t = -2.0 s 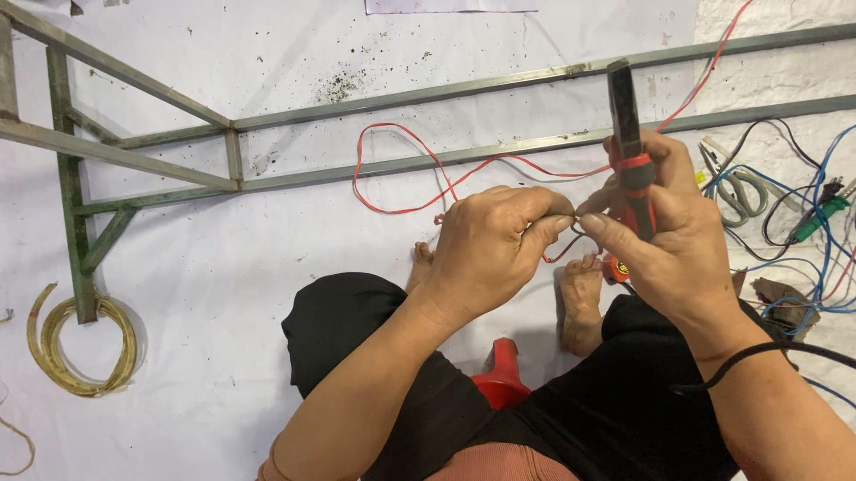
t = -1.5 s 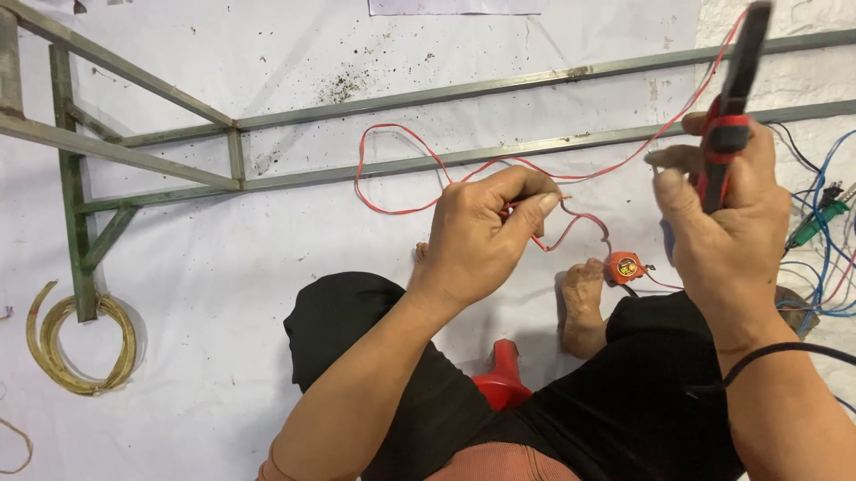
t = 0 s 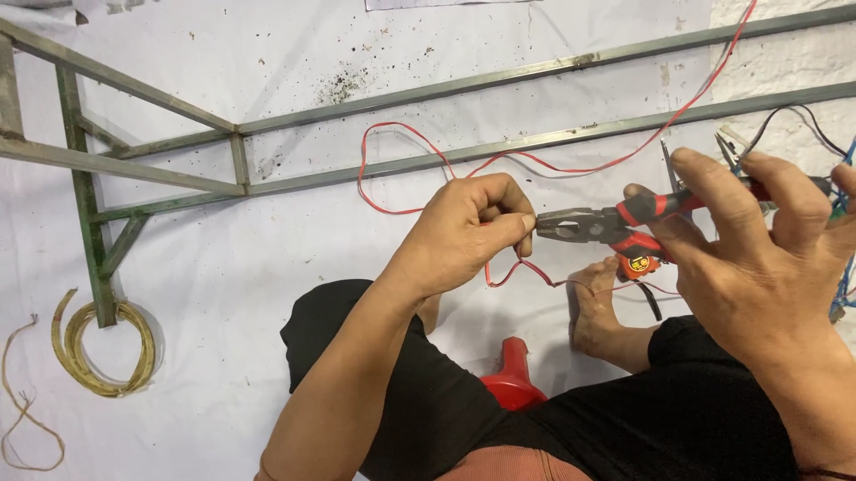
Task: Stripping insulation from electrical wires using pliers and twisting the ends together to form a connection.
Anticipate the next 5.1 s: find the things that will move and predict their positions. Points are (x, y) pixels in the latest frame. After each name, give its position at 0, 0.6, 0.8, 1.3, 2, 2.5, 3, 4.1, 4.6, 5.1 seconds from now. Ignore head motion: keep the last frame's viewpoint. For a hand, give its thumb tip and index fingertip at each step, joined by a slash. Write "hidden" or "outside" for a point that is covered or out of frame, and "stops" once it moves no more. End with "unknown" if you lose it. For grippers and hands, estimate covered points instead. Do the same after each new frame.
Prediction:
red and black pliers: (622, 224) (627, 251) (649, 215) (623, 226) (606, 239) (621, 222) (629, 224) (617, 242) (618, 245) (610, 248)
red electrical wire: (516, 263) (542, 244) (518, 239) (522, 256) (521, 260) (535, 236) (537, 226) (540, 231) stops
left hand: (524, 225)/(524, 236) (536, 221)/(532, 235) (529, 208)/(534, 197) (536, 227)/(530, 228) (519, 219)/(517, 232) (532, 222)/(529, 222) (526, 214)/(518, 223) (520, 215)/(527, 219) (517, 216)/(526, 217) (525, 224)/(551, 167)
right hand: (668, 188)/(646, 207) (634, 299)/(611, 268) (664, 240)/(658, 227) (655, 198)/(660, 232) (687, 216)/(661, 257) (686, 214)/(651, 229) (626, 275)/(617, 252) (634, 303)/(594, 260) (636, 303)/(597, 235) (629, 308)/(587, 257)

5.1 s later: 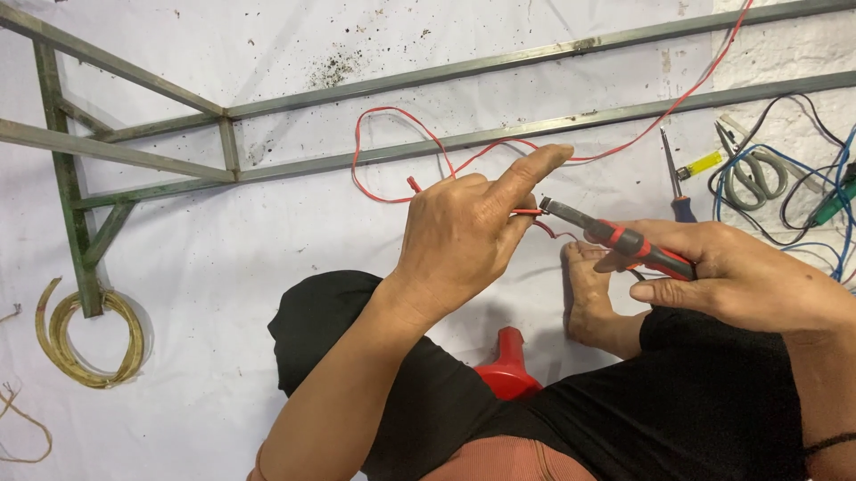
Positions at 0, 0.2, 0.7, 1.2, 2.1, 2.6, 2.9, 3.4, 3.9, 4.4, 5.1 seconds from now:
red and black pliers: (613, 237) (617, 235) (634, 217) (630, 196) (605, 217) (644, 196) (628, 199) (618, 210) (654, 173) (629, 200) (616, 226)
red electrical wire: (538, 222) (539, 224) (533, 225) (524, 226) (514, 229) (520, 215) (528, 231) (521, 238) (536, 221) (533, 234) (528, 222)
left hand: (527, 211)/(557, 151) (519, 205)/(556, 154) (530, 198)/(534, 197) (519, 197)/(527, 198) (514, 205)/(514, 205) (511, 187)/(522, 178) (527, 201)/(536, 194) (517, 209)/(522, 210) (528, 193)/(533, 195) (528, 199)/(532, 204) (523, 194)/(525, 194)
right hand: (632, 297)/(589, 246) (634, 294)/(598, 250) (632, 275)/(615, 251) (703, 187)/(666, 202) (634, 211)/(642, 214) (718, 194)/(684, 204) (708, 165)/(682, 199) (692, 194)/(677, 221) (651, 217)/(648, 187) (696, 177)/(654, 189) (615, 282)/(585, 240)

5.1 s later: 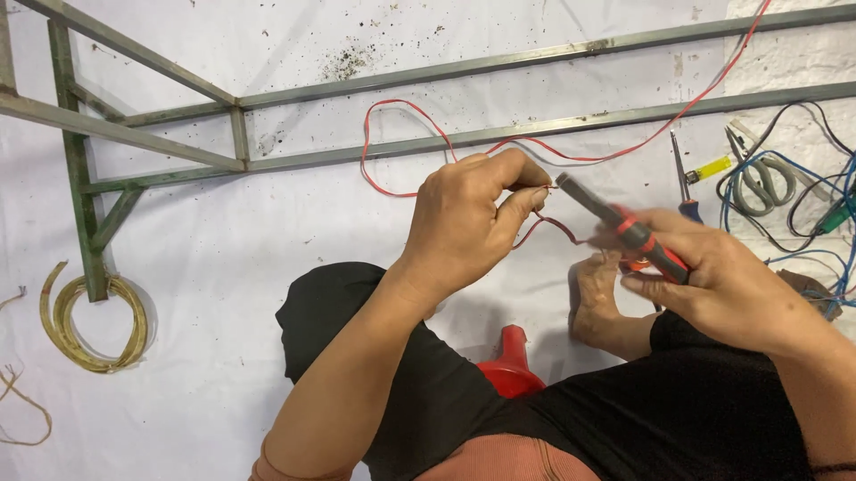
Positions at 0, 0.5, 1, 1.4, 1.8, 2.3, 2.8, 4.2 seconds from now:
red and black pliers: (626, 228) (647, 209) (639, 224) (639, 220) (632, 224) (623, 248) (658, 201) (647, 206)
red electrical wire: (540, 220) (542, 235) (535, 245) (531, 247) (530, 253) (547, 208) (542, 224) (553, 202)
left hand: (536, 193)/(539, 192) (544, 200)/(547, 210) (535, 211)/(541, 221) (526, 219)/(536, 227) (529, 219)/(535, 228) (541, 184)/(541, 194) (539, 190)/(544, 198) (544, 173)/(555, 166)
right hand: (624, 284)/(595, 241) (716, 201)/(676, 208) (681, 193)/(653, 206) (672, 190)/(653, 201) (682, 191)/(659, 217) (638, 321)/(603, 302) (712, 204)/(694, 212) (640, 262)/(631, 239)

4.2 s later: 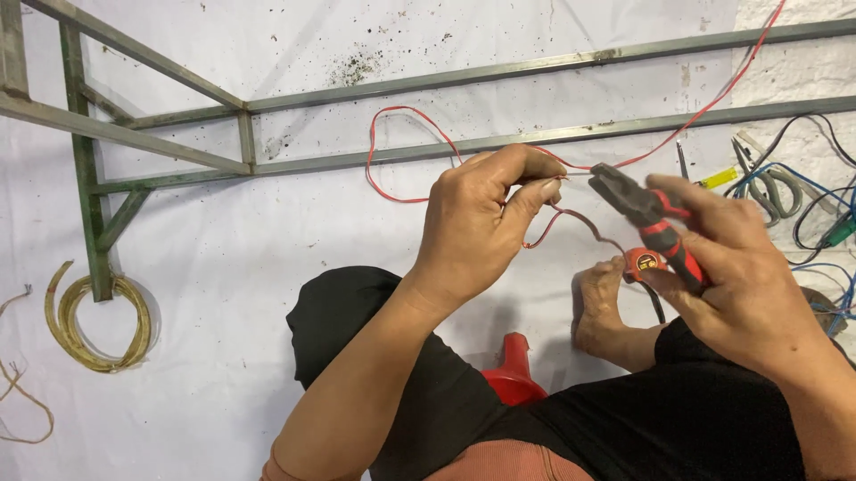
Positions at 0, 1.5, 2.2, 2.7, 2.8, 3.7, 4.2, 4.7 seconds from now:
red and black pliers: (650, 218) (651, 262) (656, 226) (653, 247) (652, 253) (644, 258) (689, 219) (679, 231)
red electrical wire: (556, 214) (538, 287) (576, 226) (581, 247) (580, 252) (565, 249) (576, 223) (582, 221)
left hand: (549, 184)/(559, 178) (557, 258)/(560, 259) (567, 195)/(576, 191) (582, 213)/(589, 212) (580, 218)/(587, 216) (568, 222)/(572, 222) (565, 188)/(569, 188) (581, 184)/(578, 184)
right hand: (642, 273)/(634, 250) (708, 225)/(664, 231) (639, 276)/(640, 238) (664, 318)/(625, 277) (666, 323)/(623, 280) (653, 321)/(616, 273) (675, 287)/(650, 222) (689, 306)/(640, 268)

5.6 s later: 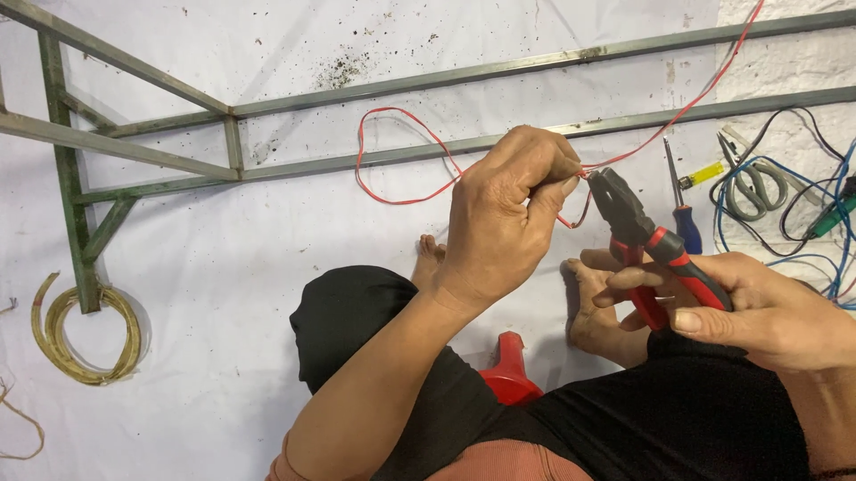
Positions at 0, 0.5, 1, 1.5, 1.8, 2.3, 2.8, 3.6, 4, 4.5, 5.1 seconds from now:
red and black pliers: (645, 238) (678, 227) (675, 223) (662, 228) (687, 228) (692, 224) (679, 221) (669, 222) (669, 225) (666, 232) (675, 222)
red electrical wire: (583, 214) (596, 217) (600, 223) (586, 234) (592, 224) (595, 225) (602, 228) (598, 226) (598, 222) (594, 234) (599, 231)
left hand: (565, 179)/(568, 192) (587, 173)/(582, 179) (594, 175)/(607, 167) (589, 183)/(595, 182) (585, 178)/(590, 180) (591, 181)/(595, 180) (605, 183)/(605, 180) (599, 182)/(597, 186) (596, 180)/(596, 189) (598, 187)/(604, 182) (602, 184)/(612, 186)
right hand: (673, 323)/(613, 283) (651, 288)/(640, 232) (651, 268)/(653, 232) (655, 250)/(665, 234) (653, 293)/(646, 225) (656, 284)/(651, 221) (660, 249)/(671, 226) (654, 249)/(660, 232) (670, 246)/(673, 227) (655, 287)/(640, 246) (666, 268)/(670, 224)

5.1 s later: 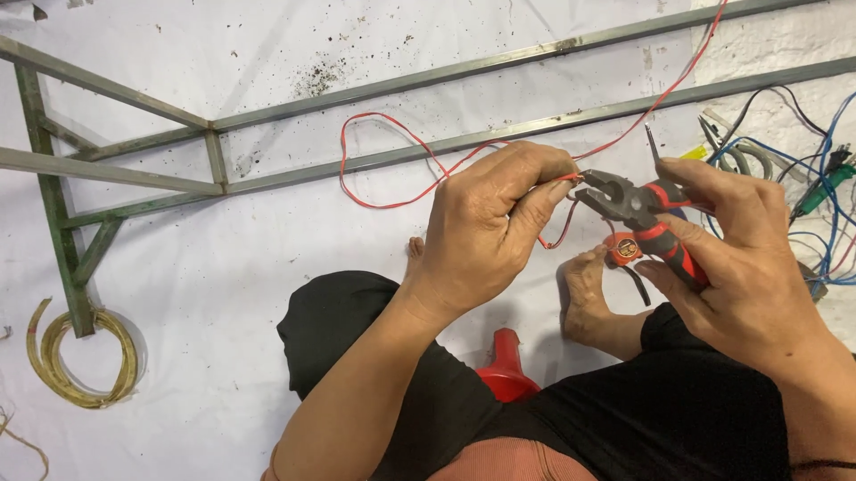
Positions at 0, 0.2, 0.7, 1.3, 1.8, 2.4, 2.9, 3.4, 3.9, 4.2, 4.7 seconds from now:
red and black pliers: (647, 211) (647, 210) (647, 219) (638, 245) (645, 237) (633, 241) (624, 215) (629, 232) (602, 248) (597, 235) (599, 239)
red electrical wire: (564, 227) (568, 228) (558, 234) (569, 218) (568, 225) (563, 228) (565, 219) (556, 203) (550, 210) stops
left hand: (563, 180)/(574, 181) (571, 185)/(576, 181) (561, 185)/(572, 177) (555, 170)/(564, 164) (558, 175)/(568, 180) (558, 175)/(561, 187) (548, 171)/(555, 176) (535, 155)/(548, 152) (546, 167)/(553, 161) (554, 178)/(561, 176) (550, 173)/(554, 172)
right hand: (642, 258)/(642, 214) (639, 245)/(649, 220) (637, 281)/(632, 236) (693, 336)/(629, 277) (684, 323)/(633, 281) (649, 328)/(609, 296) (629, 240)/(651, 241) (663, 312)/(599, 266) (659, 328)/(577, 299) (634, 322)/(563, 276) (625, 327)/(578, 276)

